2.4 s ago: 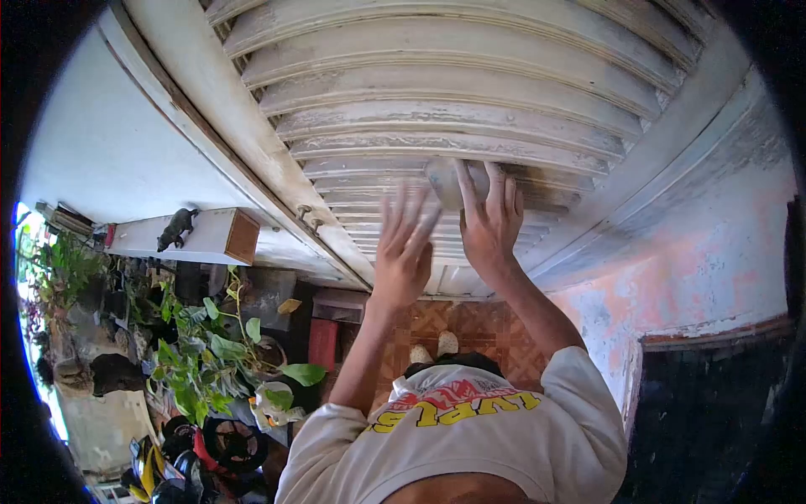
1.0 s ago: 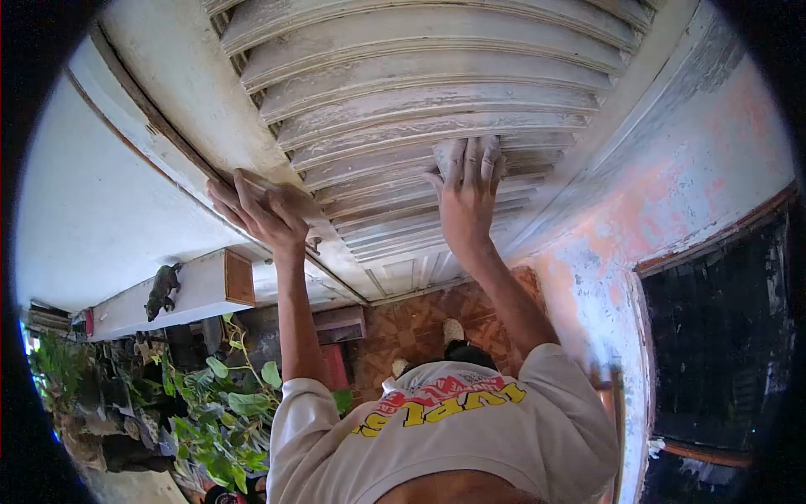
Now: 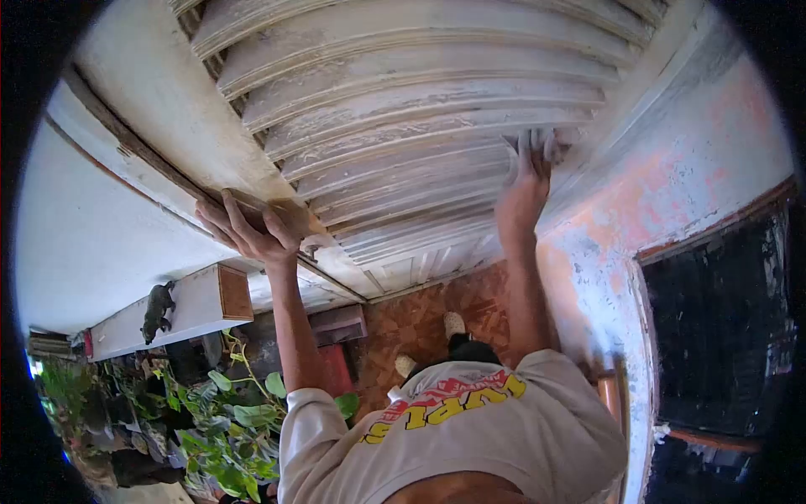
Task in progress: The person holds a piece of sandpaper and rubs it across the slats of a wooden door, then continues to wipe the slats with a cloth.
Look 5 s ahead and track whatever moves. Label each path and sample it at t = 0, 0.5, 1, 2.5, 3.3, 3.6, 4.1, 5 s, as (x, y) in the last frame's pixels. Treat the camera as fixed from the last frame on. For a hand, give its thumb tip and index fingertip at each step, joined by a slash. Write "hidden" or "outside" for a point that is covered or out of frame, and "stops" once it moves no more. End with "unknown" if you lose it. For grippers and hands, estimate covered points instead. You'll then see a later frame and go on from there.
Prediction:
folded piece of sandpaper: (531, 149) (408, 161) (537, 151) (425, 160) (431, 159) (408, 162) (510, 152) hidden
right hand: (499, 166)/(493, 137) (432, 173)/(421, 145) (500, 163)/(487, 134) (416, 185)/(403, 156) (407, 187)/(403, 155) (399, 186)/(391, 155) (478, 170)/(474, 139) (446, 173)/(432, 153)

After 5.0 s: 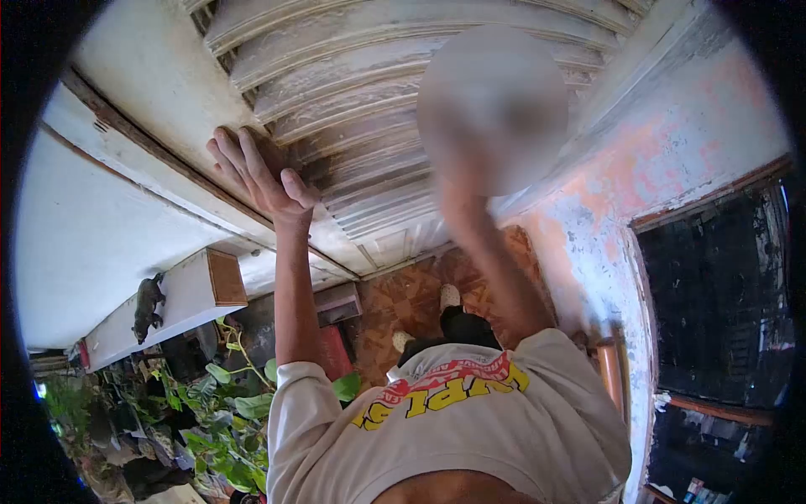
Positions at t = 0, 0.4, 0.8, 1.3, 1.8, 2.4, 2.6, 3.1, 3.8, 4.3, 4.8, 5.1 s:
folded piece of sandpaper: hidden hidden hidden hidden (570, 109) (552, 111) (551, 108) (549, 107) (521, 109) (541, 110) (470, 111) (493, 107)
left hand: (284, 166)/(242, 124) (290, 167)/(241, 125) (291, 162)/(238, 122) (300, 161)/(245, 118) (301, 171)/(244, 127) (294, 167)/(238, 125) stops
right hand: (445, 134)/(430, 113) (504, 127)/(507, 103) (536, 119)/(550, 91) (533, 134)/(536, 103) (540, 126)/(546, 96) (537, 132)/(548, 101) (524, 126)/(534, 96) (506, 141)/(506, 113) (499, 132)/(506, 99) (520, 134)/(517, 109) (461, 142)/(447, 114) (477, 131)/(475, 105)

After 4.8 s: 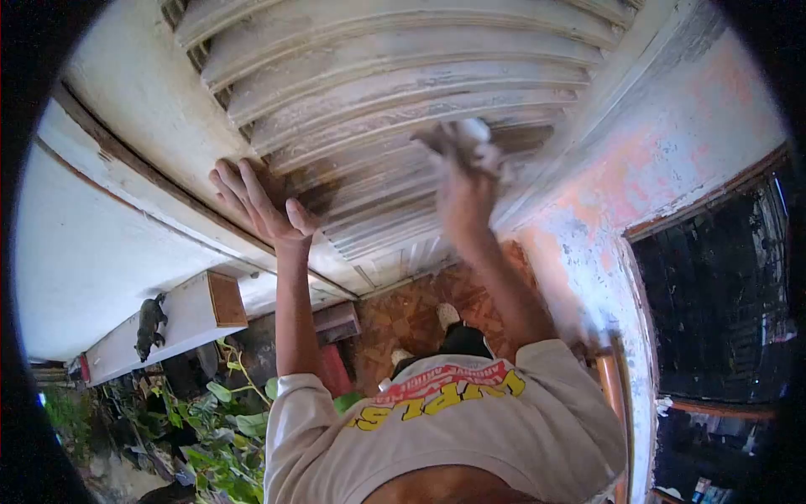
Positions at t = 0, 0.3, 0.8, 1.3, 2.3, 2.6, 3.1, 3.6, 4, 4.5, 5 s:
folded piece of sandpaper: (458, 135) (481, 129) (451, 139) (458, 141) (348, 165) (424, 150) (348, 165) (445, 146) (412, 151) (408, 213) (472, 153)
left hand: (290, 196)/(241, 158) (286, 198)/(240, 158) (283, 192)/(239, 154) (288, 198)/(244, 160) (232, 208)/(205, 155) (216, 198)/(189, 151) (225, 185)/(194, 140) stops
right hand: (451, 166)/(436, 139) (466, 154)/(464, 129) (442, 157)/(431, 132) (426, 165)/(423, 134) (362, 182)/(348, 159) (409, 172)/(391, 142) (349, 195)/(327, 165) (400, 163)/(393, 133) (393, 178)/(375, 150) (420, 242)/(410, 220) (464, 180)/(468, 160)

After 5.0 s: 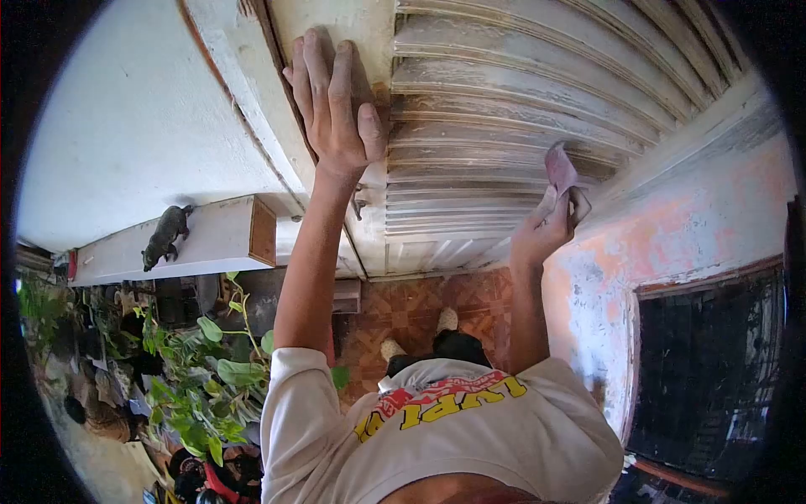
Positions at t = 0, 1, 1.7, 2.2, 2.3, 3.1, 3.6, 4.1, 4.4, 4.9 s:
folded piece of sandpaper: (560, 169) (447, 139) (492, 143) (554, 172) (511, 161) (531, 165) (538, 167) (545, 168) (584, 190) (554, 176)
left hand: (363, 100)/(344, 42) (366, 101)/(347, 45) (374, 105)/(355, 43) (389, 102)/(357, 39) (389, 102)/(357, 39) (389, 103)/(355, 38) (427, 225)/(399, 173) (432, 316)/(422, 298) (425, 296)/(409, 278) (430, 293)/(417, 280)
right hand: (547, 189)/(555, 174) (434, 158)/(441, 132) (470, 156)/(476, 131) (523, 174)/(538, 151) (486, 174)/(489, 147) (515, 176)/(516, 149) (525, 185)/(530, 157) (540, 185)/(553, 155) (576, 215)/(583, 192) (547, 197)/(551, 173)

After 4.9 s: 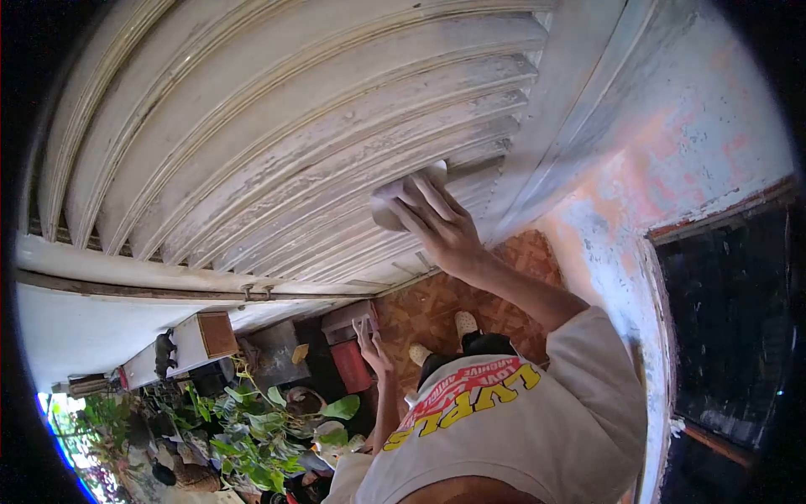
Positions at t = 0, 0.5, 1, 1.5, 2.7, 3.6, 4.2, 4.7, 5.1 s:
folded piece of sandpaper: (407, 197) (458, 164) (480, 184) (443, 176) (339, 227) (382, 206) (397, 203) (359, 221) (341, 223)
left hand: (372, 332)/(364, 319) (364, 341)/(353, 327) (368, 346)/(356, 332) (371, 354)/(360, 341) (387, 386)/(380, 376) (397, 398)/(387, 389) (377, 408)/(364, 397) (360, 419)/(351, 408) (341, 410)/(335, 397)
right hand: (413, 222)/(391, 201) (451, 176)/(444, 144) (471, 226)/(465, 197) (440, 200)/(431, 176) (340, 245)/(326, 237) (381, 223)/(366, 209) (394, 229)/(385, 206) (354, 237)/(335, 215) (334, 239)/(318, 216)

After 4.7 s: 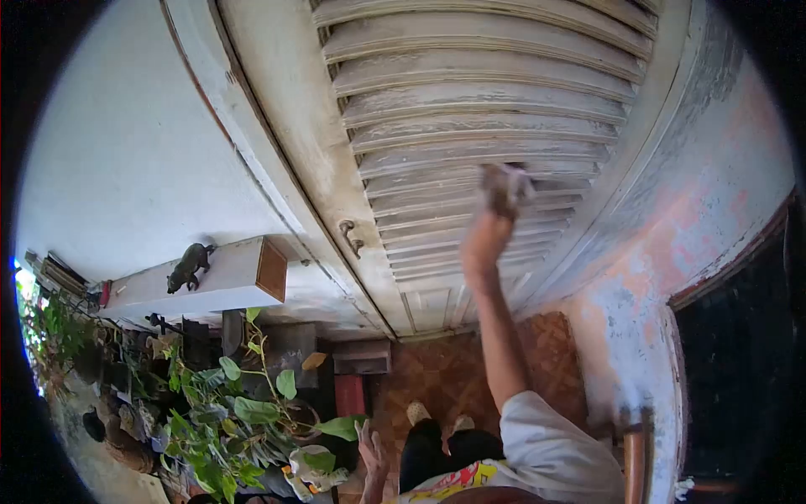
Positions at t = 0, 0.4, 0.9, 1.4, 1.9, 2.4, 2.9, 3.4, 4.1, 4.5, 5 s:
folded piece of sandpaper: (505, 183) (488, 182) (423, 185) (443, 181) (427, 183) (468, 179) (415, 186) (418, 238) (408, 189) (416, 184) (428, 204)
left hand: (377, 435)/(368, 422) (366, 416)/(359, 402) (395, 378)/(389, 362) (389, 379)/(384, 364) (381, 378)/(374, 360) (379, 373)/(373, 355) (378, 377)/(372, 361) (375, 379)/(367, 364) (356, 389)/(349, 377) (354, 392)/(346, 379) (366, 388)/(358, 374)
right hand: (490, 201)/(493, 169) (472, 197)/(471, 171) (419, 208)/(406, 181) (438, 201)/(433, 175) (432, 198)/(433, 169) (452, 197)/(442, 167) (422, 203)/(405, 173) (421, 261)/(396, 239) (398, 213)/(394, 189) (408, 199)/(402, 173) (423, 234)/(404, 205)

